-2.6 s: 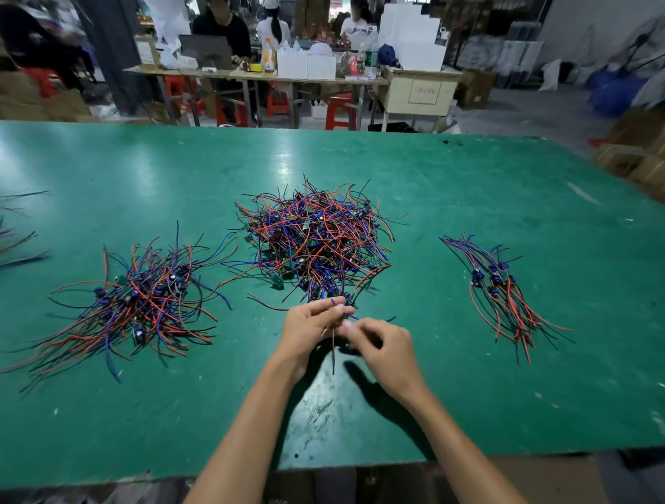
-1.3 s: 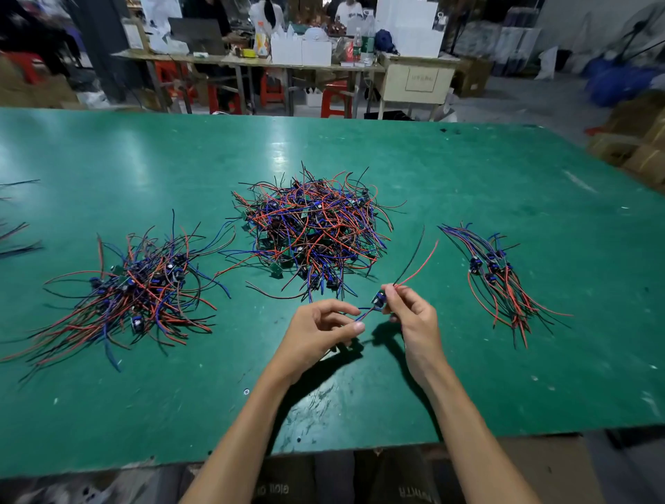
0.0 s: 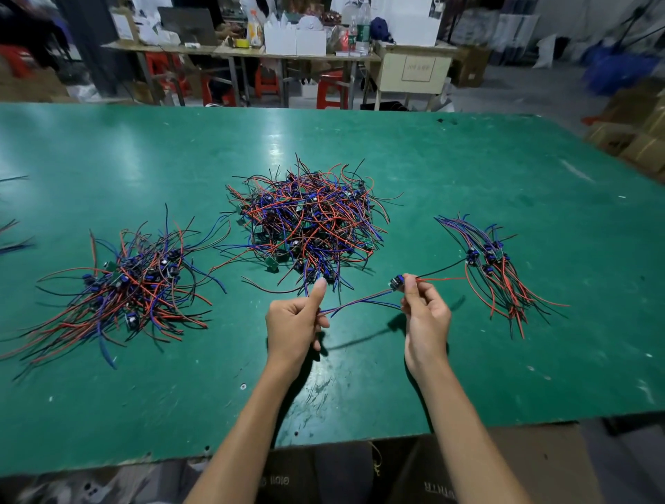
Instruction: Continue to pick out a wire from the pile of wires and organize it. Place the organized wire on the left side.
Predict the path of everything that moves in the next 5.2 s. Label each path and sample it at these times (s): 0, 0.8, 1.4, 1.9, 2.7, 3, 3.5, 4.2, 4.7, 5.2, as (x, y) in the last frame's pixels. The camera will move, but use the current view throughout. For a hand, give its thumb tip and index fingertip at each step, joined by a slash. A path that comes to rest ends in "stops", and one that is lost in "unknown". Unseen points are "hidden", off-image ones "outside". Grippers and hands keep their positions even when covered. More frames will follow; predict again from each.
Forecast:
small circuit board with red, black and blue wires: (397, 283) (364, 295) (365, 294) (375, 312) (347, 284) (356, 282) (364, 301) (363, 299) (356, 309) (359, 313)
left hand: (321, 280)/(324, 325) (365, 304)/(369, 287) (369, 294)/(375, 296) (379, 309)/(382, 315) (346, 271)/(349, 270) (349, 275)/(350, 278) (368, 292)/(360, 302) (357, 303)/(362, 302) (361, 307)/(364, 308) (366, 312)/(370, 317)
right hand: (408, 278)/(406, 283) (374, 285)/(371, 289) (370, 290)/(361, 286) (395, 285)/(382, 283) (343, 309)/(350, 290) (367, 290)/(368, 290) (371, 291)/(364, 299) (368, 291)/(358, 297) (386, 280)/(371, 282) (411, 280)/(400, 275)

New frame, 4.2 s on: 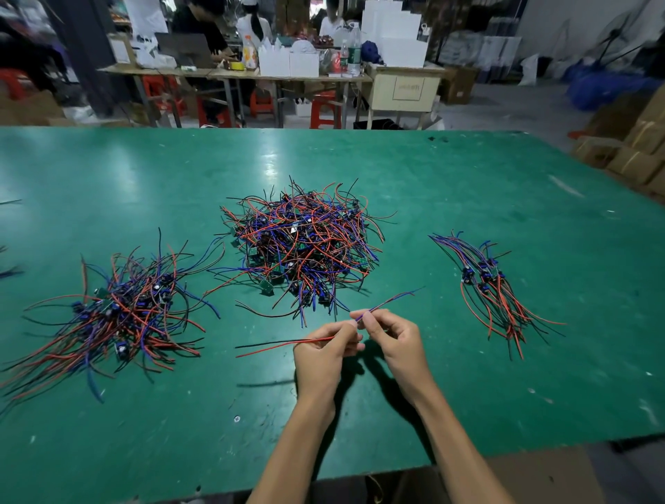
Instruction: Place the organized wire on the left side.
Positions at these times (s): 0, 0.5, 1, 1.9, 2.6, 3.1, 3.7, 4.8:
small circuit board with red, black and blue wires: (359, 323) (351, 333) (355, 337) (368, 315) (461, 279) (441, 276) (474, 265) hidden
left hand: (353, 327)/(357, 325) (357, 331)/(359, 333) (362, 336)/(366, 341) (324, 319)/(334, 312) (299, 315)/(310, 300) (303, 317)/(315, 300) (328, 324)/(344, 318) (195, 303)/(186, 300)
right hand: (363, 314)/(353, 321) (381, 303)/(366, 305) (407, 302)/(396, 297) (389, 303)/(379, 305) (470, 250)/(458, 248) (440, 254)/(443, 251) (470, 233)/(470, 242) (360, 318)/(361, 315)

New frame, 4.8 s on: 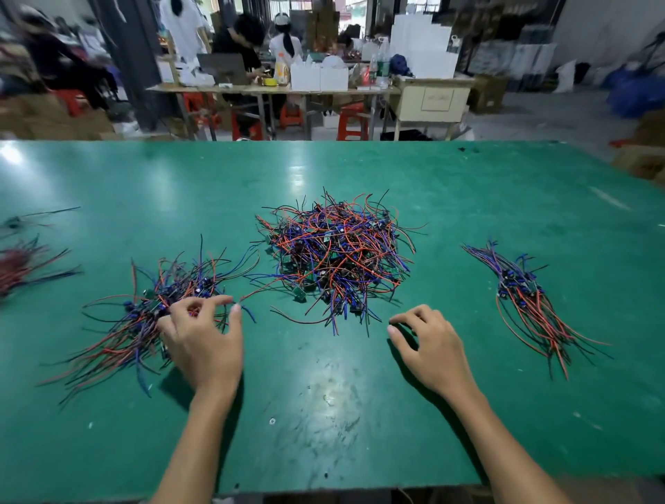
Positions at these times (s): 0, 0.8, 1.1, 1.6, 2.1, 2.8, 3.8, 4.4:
thin red and black wire: (299, 322) (299, 322) (299, 322) (299, 322) (299, 322) (299, 322) (311, 352) (303, 368)
left hand: (235, 307)/(227, 304) (357, 335)/(352, 334) (246, 292)/(239, 291) (333, 309)/(342, 320) (267, 279)/(279, 284) (278, 312)/(264, 302) (282, 343)/(287, 341) (286, 333)/(286, 316)
right hand: (392, 329)/(393, 325) (388, 310)/(381, 319) (375, 303)/(388, 287) (366, 311)/(366, 314) (342, 340)/(346, 342) (431, 345)/(472, 334) (356, 360)/(363, 346) (330, 349)/(335, 339)

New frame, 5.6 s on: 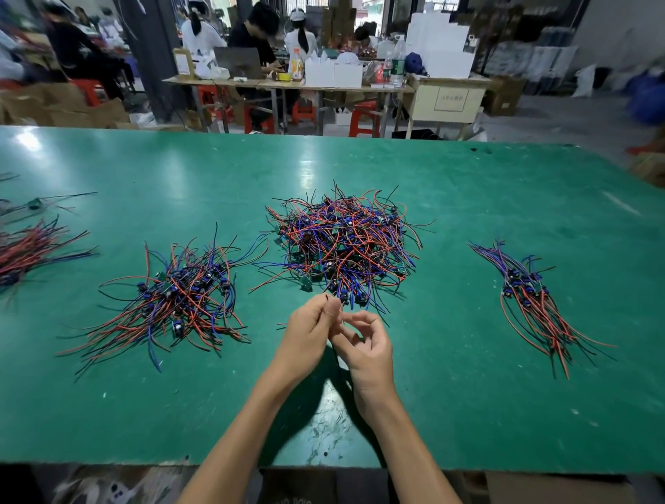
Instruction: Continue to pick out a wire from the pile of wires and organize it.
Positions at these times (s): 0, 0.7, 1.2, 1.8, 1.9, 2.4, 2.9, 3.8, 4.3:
small circuit board with red, black and blue wires: hidden hidden (340, 312) (366, 314) (369, 313) (353, 318) (331, 311) (212, 248) hidden
left hand: (336, 298)/(338, 322) (341, 313)/(321, 310) (339, 316)/(339, 327) (345, 326)/(352, 322) (345, 312)/(358, 308) (340, 299)/(337, 294) (316, 297)/(313, 294) (218, 241)/(204, 258) (287, 296)/(287, 299)
right hand: (329, 336)/(348, 321) (356, 334)/(355, 324) (360, 325)/(351, 325) (363, 321)/(358, 315) (370, 323)/(359, 319) (363, 325)/(357, 312) (404, 321)/(388, 303) (394, 329)/(381, 307) (399, 325)/(381, 304)

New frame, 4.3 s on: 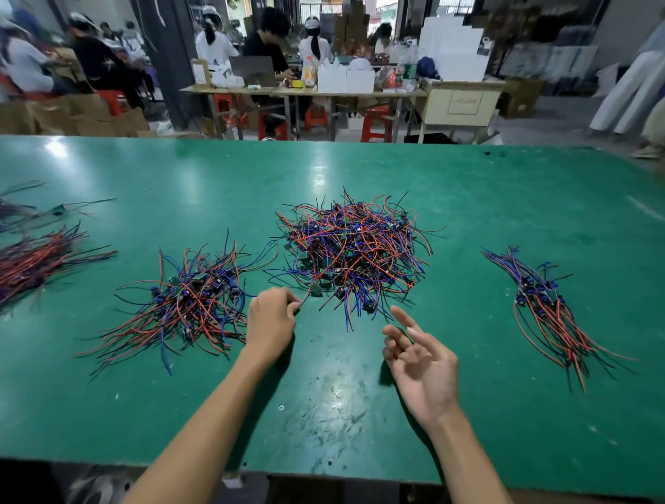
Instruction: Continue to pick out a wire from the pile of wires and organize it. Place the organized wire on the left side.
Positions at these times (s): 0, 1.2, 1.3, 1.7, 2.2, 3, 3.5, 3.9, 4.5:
small circuit board with red, black and blue wires: (315, 291) (376, 323) (368, 323) (364, 322) (359, 314) (351, 311) (367, 324) (363, 318) (352, 318)
left hand: (295, 301)/(295, 305) (372, 324)/(362, 324) (362, 320)/(363, 320) (360, 313)/(354, 303) (350, 310)/(347, 300) (341, 327)/(332, 299) (362, 334)/(364, 323) (353, 328)/(356, 323) (344, 332)/(347, 304)
right hand: (406, 333)/(388, 312) (369, 326)/(362, 331) (368, 326)/(359, 329) (361, 332)/(350, 327) (357, 335)/(356, 333) (364, 329)/(370, 303) (366, 334)/(364, 315) (379, 325)/(381, 306) (380, 323)/(381, 304)

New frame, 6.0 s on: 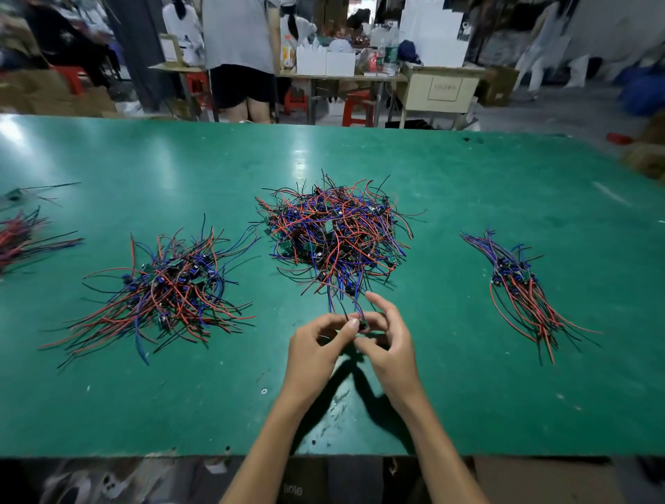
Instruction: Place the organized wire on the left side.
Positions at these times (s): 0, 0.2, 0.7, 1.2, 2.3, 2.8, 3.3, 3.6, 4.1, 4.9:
small circuit board with red, black and blue wires: (361, 325) (362, 330) (353, 331) (320, 299) hidden hidden hidden hidden hidden hidden
blue wire lead: hidden hidden hidden hidden hidden hidden (350, 302) (338, 309) (345, 298) (348, 304)
left hand: (357, 322)/(359, 324) (363, 329)/(360, 329) (347, 321)/(348, 325) (315, 303)/(309, 297) (341, 299)/(355, 306) (250, 267)/(260, 268) (330, 289)/(336, 284) (337, 305)/(336, 279) (324, 299)/(330, 294) (319, 297)/(309, 284)
right hand: (357, 337)/(367, 297) (366, 324)/(381, 292) (362, 324)/(364, 319) (365, 320)/(363, 309) (348, 327)/(348, 331) (363, 297)/(372, 288) (368, 293)/(368, 298) (351, 313)/(350, 318) (350, 307)/(358, 294) (396, 292)/(379, 292)

